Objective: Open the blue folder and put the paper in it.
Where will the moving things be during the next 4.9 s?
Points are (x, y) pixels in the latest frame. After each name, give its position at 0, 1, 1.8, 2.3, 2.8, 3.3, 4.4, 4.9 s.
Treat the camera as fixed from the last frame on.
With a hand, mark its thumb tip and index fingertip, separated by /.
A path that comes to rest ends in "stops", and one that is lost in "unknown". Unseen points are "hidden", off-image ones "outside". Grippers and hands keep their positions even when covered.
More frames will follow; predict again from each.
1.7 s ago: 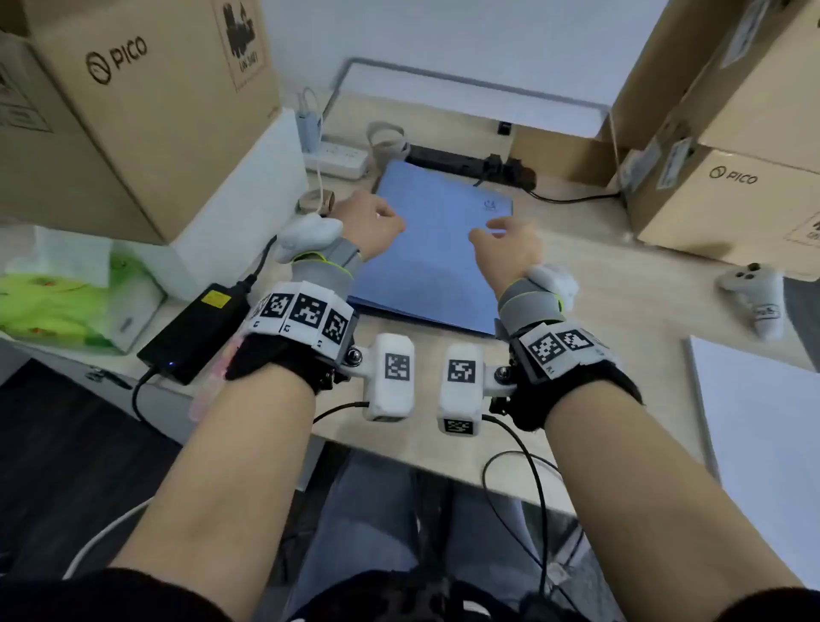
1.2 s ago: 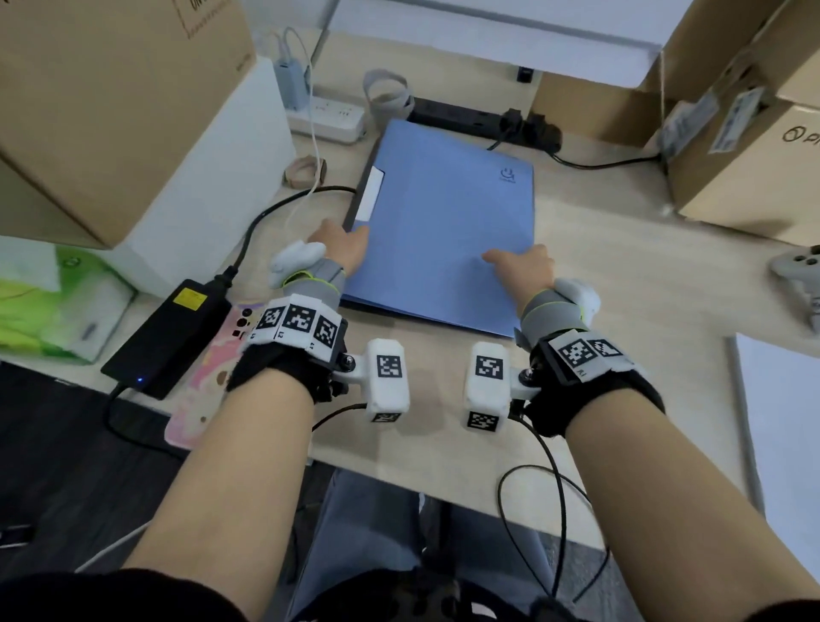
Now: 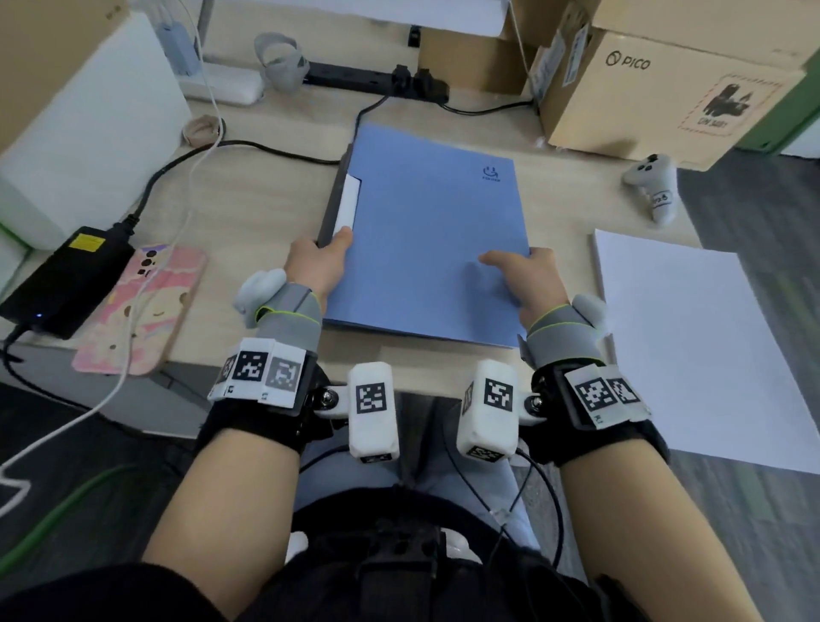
blue folder with white clip: (429, 236) (509, 287) (509, 280) (520, 254) (519, 224) (516, 236) (526, 259) (538, 273)
flat black box: (334, 205) (434, 260) (454, 201) stops
left hand: (353, 221)/(342, 249) (425, 280)/(395, 287) (443, 254)/(435, 247) (452, 227)/(455, 208) (428, 196)/(434, 159) (427, 202)/(431, 171) (454, 206)/(468, 215) (459, 259)/(476, 230)
right hand: (472, 252)/(495, 253) (553, 311)/(584, 313) (535, 288)/(574, 275) (551, 257)/(598, 246) (621, 242)/(631, 222) (635, 258)/(629, 229) (646, 272)/(631, 243) (633, 285)/(627, 261)

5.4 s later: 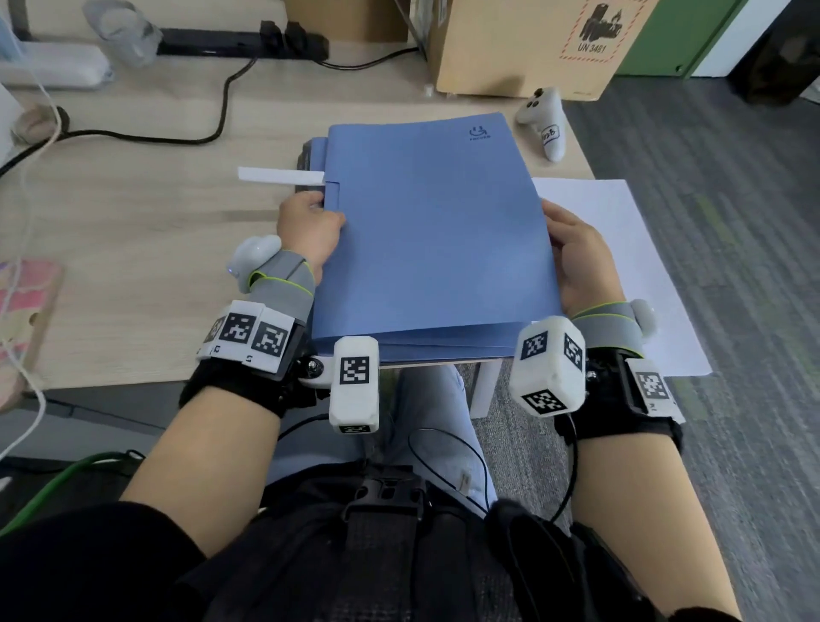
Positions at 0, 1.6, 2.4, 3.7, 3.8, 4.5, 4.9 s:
blue folder with white clip: (433, 224) (321, 228) (343, 225) (341, 232) (341, 229) (342, 219) (342, 219)
white paper sheets: (621, 269) (621, 269) (621, 269) (621, 269) (621, 269) (621, 269) (585, 273)
left hand: (348, 224)/(358, 208) outside/(67, 151) (207, 242)/(197, 214) (365, 277)/(330, 205) (363, 277)/(341, 211) (521, 268)/(513, 239) (578, 282)/(580, 274)
right hand: (527, 222)/(512, 202) (242, 246)/(289, 182) (265, 248)/(293, 192) (350, 248)/(334, 222) (350, 251)/(332, 223) (577, 242)/(568, 247) (622, 283)/(661, 285)

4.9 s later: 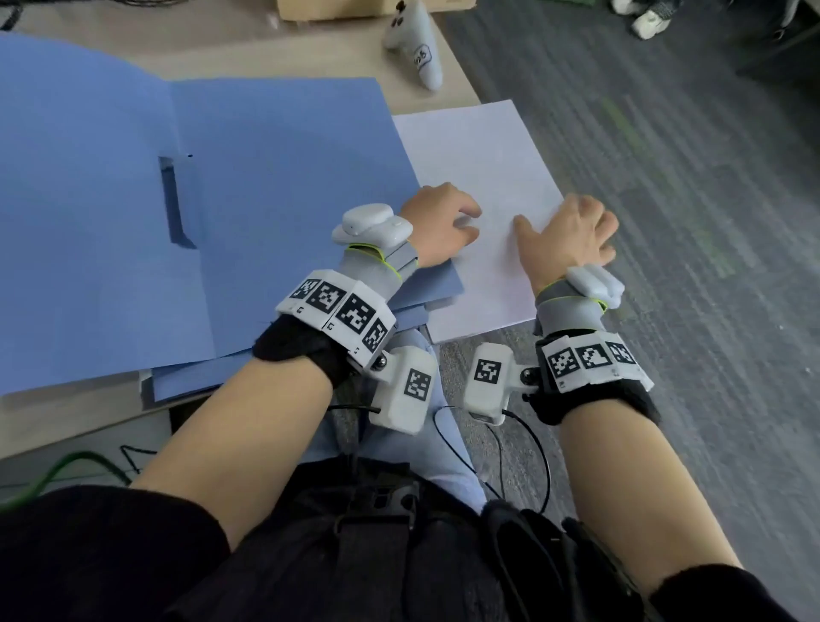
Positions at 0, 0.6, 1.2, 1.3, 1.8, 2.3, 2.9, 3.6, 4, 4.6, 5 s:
white paper sheets: (487, 212) (485, 181) (472, 173) (473, 172) (482, 178) (471, 164) (480, 119) (349, 57) (354, 55) (321, 110) (309, 183)
left hand: (472, 228)/(475, 217) (488, 212)/(476, 230) (480, 194)/(487, 203) (479, 193)/(487, 203) (479, 194)/(486, 208) (474, 193)/(482, 201) (366, 168)/(373, 163) (237, 129)/(232, 68) (243, 102)/(238, 93) (144, 148)/(134, 100) (188, 224)/(186, 214)
right hand: (520, 217)/(560, 211) (518, 192)/(517, 194) (474, 195)/(486, 195) (474, 194)/(488, 192) (495, 200)/(500, 182) (479, 226)/(509, 189) (566, 149)/(575, 78) (440, 111)/(442, 81) (414, 103)/(416, 110) (380, 142)/(388, 136) (355, 185)/(394, 173)

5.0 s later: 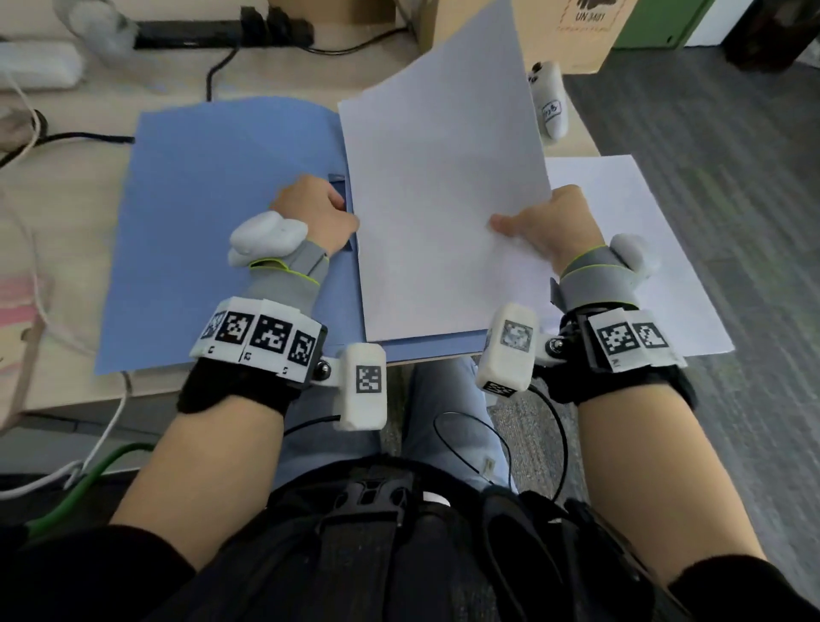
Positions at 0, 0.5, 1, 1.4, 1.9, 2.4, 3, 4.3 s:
blue folder with white clip: (340, 224) (335, 224) (337, 227) (344, 227) (345, 228) (344, 227) (341, 234) (402, 230)
white paper sheets: (448, 205) (437, 205) (436, 204) (437, 210) (431, 216) (431, 221) stops
left hand: (348, 225)/(352, 216) (344, 213)/(341, 203) (346, 209)/(346, 194) (350, 204)/(357, 217) (337, 223)/(366, 215) (338, 234)/(368, 213) (268, 227)/(292, 203) (283, 189)/(297, 163)
right hand: (490, 211)/(522, 206) (478, 214)/(514, 205) (475, 224)/(504, 216) (477, 223)/(511, 211) (468, 235)/(507, 193) (493, 229)/(512, 162) (352, 243)/(361, 255) (329, 187)/(358, 233)

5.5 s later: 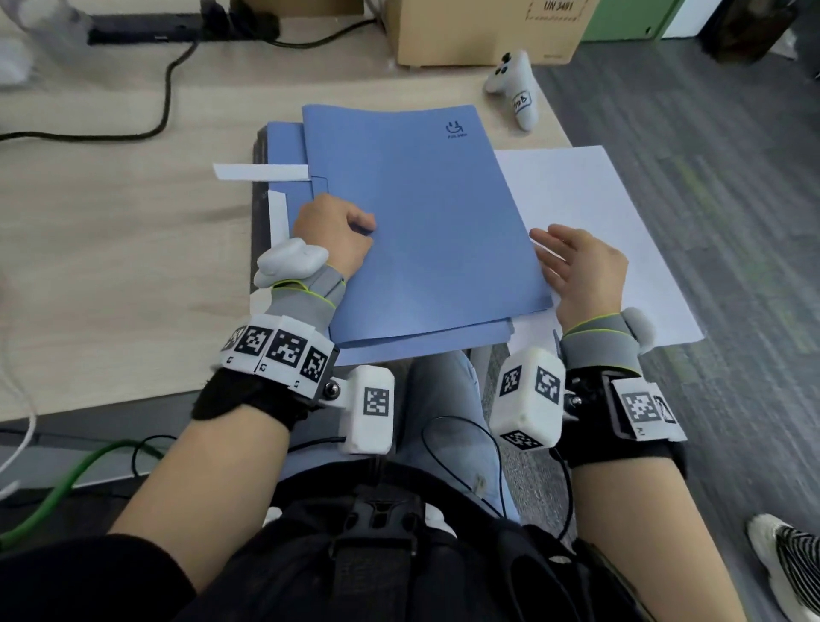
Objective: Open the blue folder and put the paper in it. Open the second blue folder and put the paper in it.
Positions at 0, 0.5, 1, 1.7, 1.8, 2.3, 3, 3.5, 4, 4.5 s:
blue folder with white clip: (420, 221) (413, 219) (415, 198) (384, 185) (386, 184) (374, 166) (355, 160) (333, 160) (253, 167) (144, 147)
left hand: (363, 232)/(372, 220) (348, 232)/(365, 227) (339, 216)/(355, 211) (214, 132)/(205, 161) (215, 131)/(211, 162) (228, 141)/(237, 158) (172, 78)/(275, 113) (169, 89)/(259, 105) (167, 207)/(165, 204) (56, 188)/(58, 191)
right hand: (559, 234)/(547, 229) (477, 211)/(505, 193) (481, 188)/(497, 174) (467, 187)/(478, 170) (467, 187)/(481, 171) (455, 186)/(466, 173) (435, 181)/(439, 159) (413, 176)/(412, 154) (327, 164)/(321, 153) (210, 142)/(208, 131)

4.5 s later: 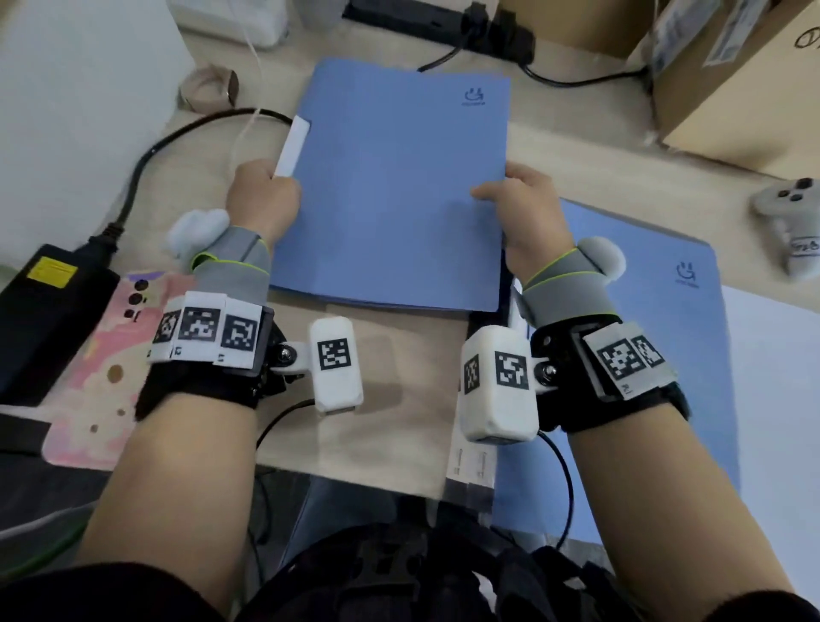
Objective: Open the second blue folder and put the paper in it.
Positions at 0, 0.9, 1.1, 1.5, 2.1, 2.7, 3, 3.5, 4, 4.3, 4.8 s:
blue folder with white clip: (397, 182) (380, 169) stops
blue folder with white clip: (628, 346) (628, 346) (628, 346) (628, 346) (628, 346) (621, 362) (660, 337) (665, 342) (667, 359) (676, 370) (658, 341)
left hand: (297, 197)/(298, 201) (290, 179)/(283, 170) (298, 187)/(286, 175) (364, 195)/(360, 177) (525, 286)/(527, 282) (567, 325)/(573, 301) (564, 283)/(570, 243) (565, 291)/(553, 302) (547, 277)/(554, 270) (534, 240)/(520, 244) (554, 270)/(541, 283)
right hand: (471, 203)/(464, 181) (441, 177)/(476, 166) (438, 182)/(475, 170) (471, 196)/(470, 185) (626, 283)/(621, 276) (667, 382)/(727, 347) (774, 369)/(817, 345) (799, 384)/(813, 337) (801, 397)/(808, 351) (804, 401)/(815, 352) (796, 408)/(806, 362)

